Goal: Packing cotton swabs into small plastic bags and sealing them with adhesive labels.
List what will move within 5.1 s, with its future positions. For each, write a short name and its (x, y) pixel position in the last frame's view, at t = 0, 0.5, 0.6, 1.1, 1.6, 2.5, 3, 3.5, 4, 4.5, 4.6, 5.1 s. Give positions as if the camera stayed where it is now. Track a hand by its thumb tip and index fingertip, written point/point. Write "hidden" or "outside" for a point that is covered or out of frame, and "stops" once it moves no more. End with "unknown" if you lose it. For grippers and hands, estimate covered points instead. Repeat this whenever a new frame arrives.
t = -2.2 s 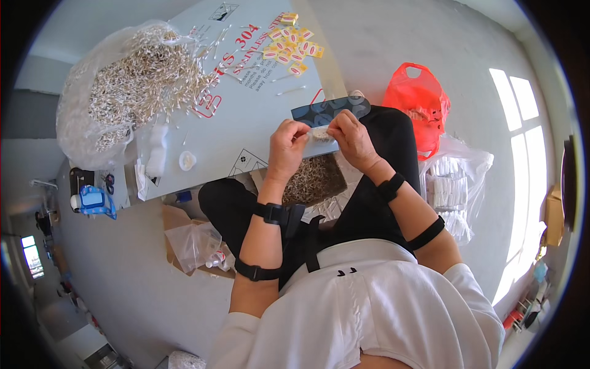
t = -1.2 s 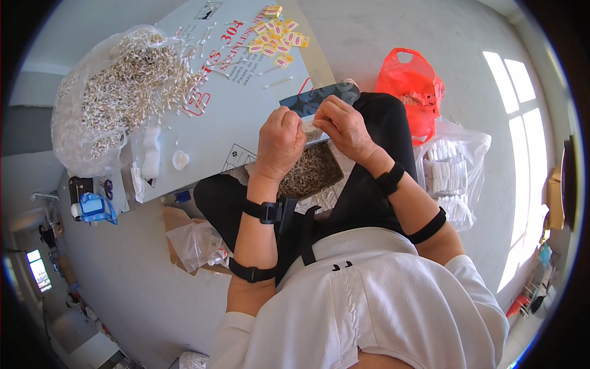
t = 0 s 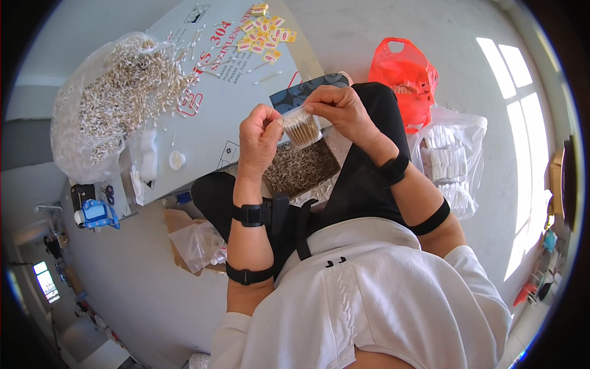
small clear bag of cotton swabs with yellow label: (301, 128) (301, 126) (300, 128) (306, 133) (306, 126) (309, 134) (296, 113) (295, 112) (295, 116) (296, 124) (296, 127) (305, 151)
left hand: (278, 121)/(279, 124) (282, 119)/(284, 120) (281, 118)/(283, 119) (286, 120)/(285, 120) (295, 123)/(290, 122) (297, 127)/(299, 127) (286, 144)/(287, 138) (312, 148)/(306, 114) (288, 120)/(278, 115) (313, 130)/(297, 109) (316, 135)/(300, 114) (327, 158)/(316, 137)
right hand: (306, 110)/(304, 108) (308, 121)/(301, 109) (308, 121)/(302, 108) (309, 119)/(304, 112) (311, 111)/(313, 108) (313, 129)/(313, 122) (313, 127)/(313, 124) (322, 125)/(325, 122) (308, 117)/(314, 111) (303, 128)/(298, 114) (303, 131)/(297, 115) (312, 147)/(307, 134)

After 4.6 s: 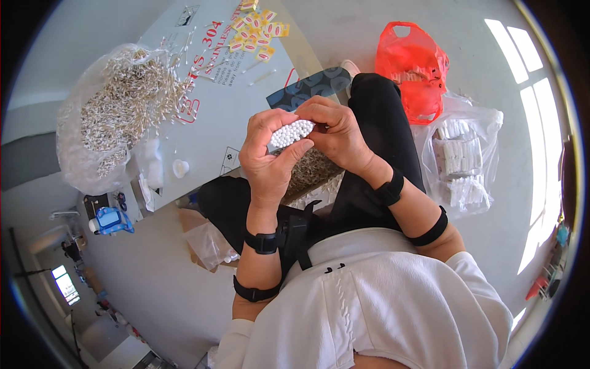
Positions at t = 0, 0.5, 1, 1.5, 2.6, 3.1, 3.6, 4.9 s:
small clear bag of cotton swabs with yellow label: (291, 134) (298, 165) (306, 182) (308, 184) (307, 159) (306, 164) (300, 155) (310, 152)
left hand: (313, 142)/(294, 121) (322, 172)/(306, 152) (342, 193)/(325, 165) (348, 191)/(326, 172) (305, 172)/(308, 161) (305, 169)/(300, 152) (296, 156)/(290, 139) (294, 156)/(313, 142)
right hand: (300, 136)/(293, 120) (307, 157)/(300, 146) (316, 168)/(308, 155) (315, 169)/(308, 159) (328, 164)/(321, 157) (323, 160)/(321, 151) (310, 151)/(312, 150) (314, 127)/(319, 139)

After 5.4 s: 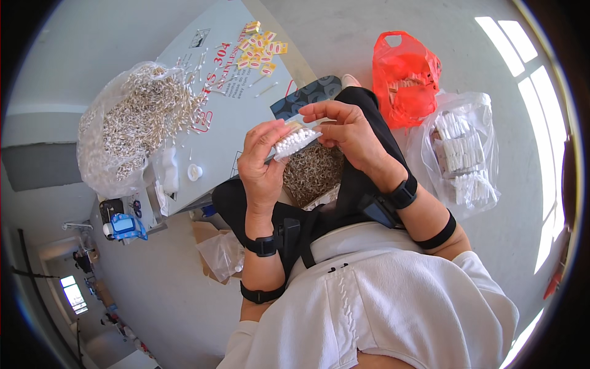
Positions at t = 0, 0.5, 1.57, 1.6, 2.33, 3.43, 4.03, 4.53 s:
left hand: (291, 147)/(288, 128) (293, 144)/(287, 131) (302, 147)/(289, 133) (303, 148)/(289, 133) (297, 147)/(286, 134) (269, 149)/(269, 145) (298, 148)/(287, 125) (300, 146)/(289, 133)
right hand: (311, 126)/(303, 119) (303, 139)/(301, 136) (306, 147)/(301, 131) (305, 147)/(302, 131) (306, 143)/(302, 133) (307, 130)/(305, 136) (306, 143)/(302, 125) (307, 156)/(299, 128)

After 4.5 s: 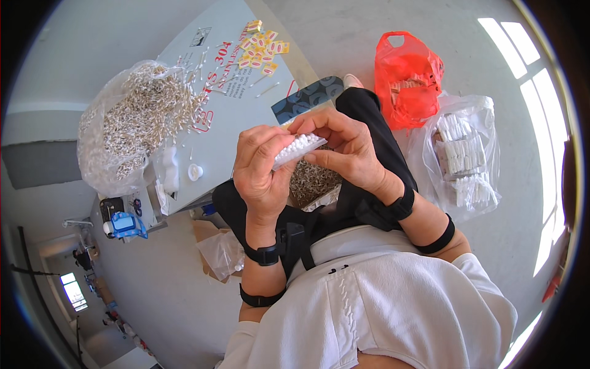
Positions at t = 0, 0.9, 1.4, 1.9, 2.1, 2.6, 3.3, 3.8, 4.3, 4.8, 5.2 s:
small clear bag of cotton swabs with yellow label: (298, 149) (299, 145) (306, 143) (288, 149) (288, 143) (297, 144) (301, 132) (311, 132) stops
left hand: (302, 148)/(290, 135) (307, 151)/(293, 135) (311, 151)/(295, 138) (311, 150)/(288, 130) (308, 148)/(293, 130) (313, 146)/(300, 129) (307, 137)/(301, 117) (302, 127)/(308, 126) (308, 127)/(311, 126) stops
right hand: (308, 158)/(301, 131) (310, 156)/(307, 117) (316, 154)/(304, 122) (308, 147)/(304, 133) (309, 148)/(304, 135) (320, 137)/(306, 129) (314, 129)/(307, 124) (316, 121)/(317, 127) (317, 127)/(319, 126) stops

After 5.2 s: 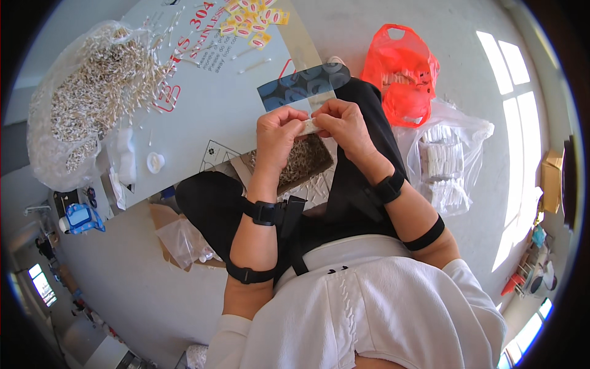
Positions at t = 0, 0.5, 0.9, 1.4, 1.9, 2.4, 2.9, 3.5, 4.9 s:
left hand: (303, 122)/(306, 118) (308, 131)/(306, 116) (299, 130)/(300, 120) (293, 133)/(294, 108) (298, 146)/(305, 124) (296, 134)/(293, 116) (305, 142)/(301, 118) (303, 135)/(298, 117) (305, 138)/(312, 123)
right hand: (315, 120)/(315, 120) (319, 130)/(317, 118) (319, 128)/(322, 121) (321, 112)/(321, 114) (318, 111)/(315, 114) (321, 126)/(313, 105) (315, 140)/(312, 118) (317, 136)/(314, 116) (320, 133)/(320, 121)

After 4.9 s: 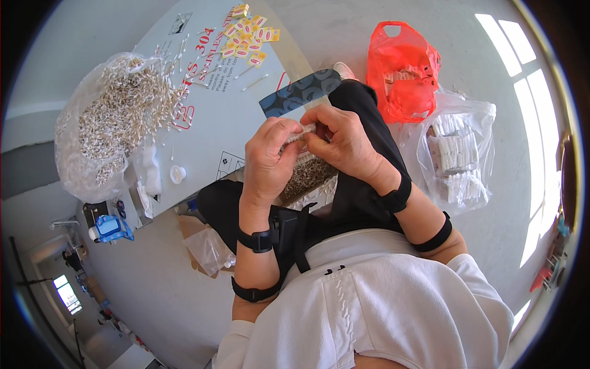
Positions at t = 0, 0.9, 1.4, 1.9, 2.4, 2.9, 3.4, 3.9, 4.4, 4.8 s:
small clear bag of cotton swabs with yellow label: (297, 136) (294, 135) (295, 138) (299, 128) (300, 130) (301, 130) (303, 128) (299, 127) (323, 125) (412, 59)
left hand: (297, 141)/(299, 127) (297, 140)/(295, 123) (308, 147)/(297, 127) (308, 133)/(300, 118) (309, 135)/(300, 122) (300, 125)/(301, 121) (291, 124)/(302, 120) (261, 122)/(299, 118) (311, 133)/(323, 124) (291, 125)/(300, 118)
right hand: (309, 136)/(308, 124) (307, 139)/(304, 124) (310, 143)/(304, 127) (307, 127)/(305, 121) (309, 123)/(307, 122) (306, 120)/(306, 122) (307, 118)/(305, 122) (317, 103)/(307, 116) (323, 108)/(314, 104) (419, 64)/(406, 67)

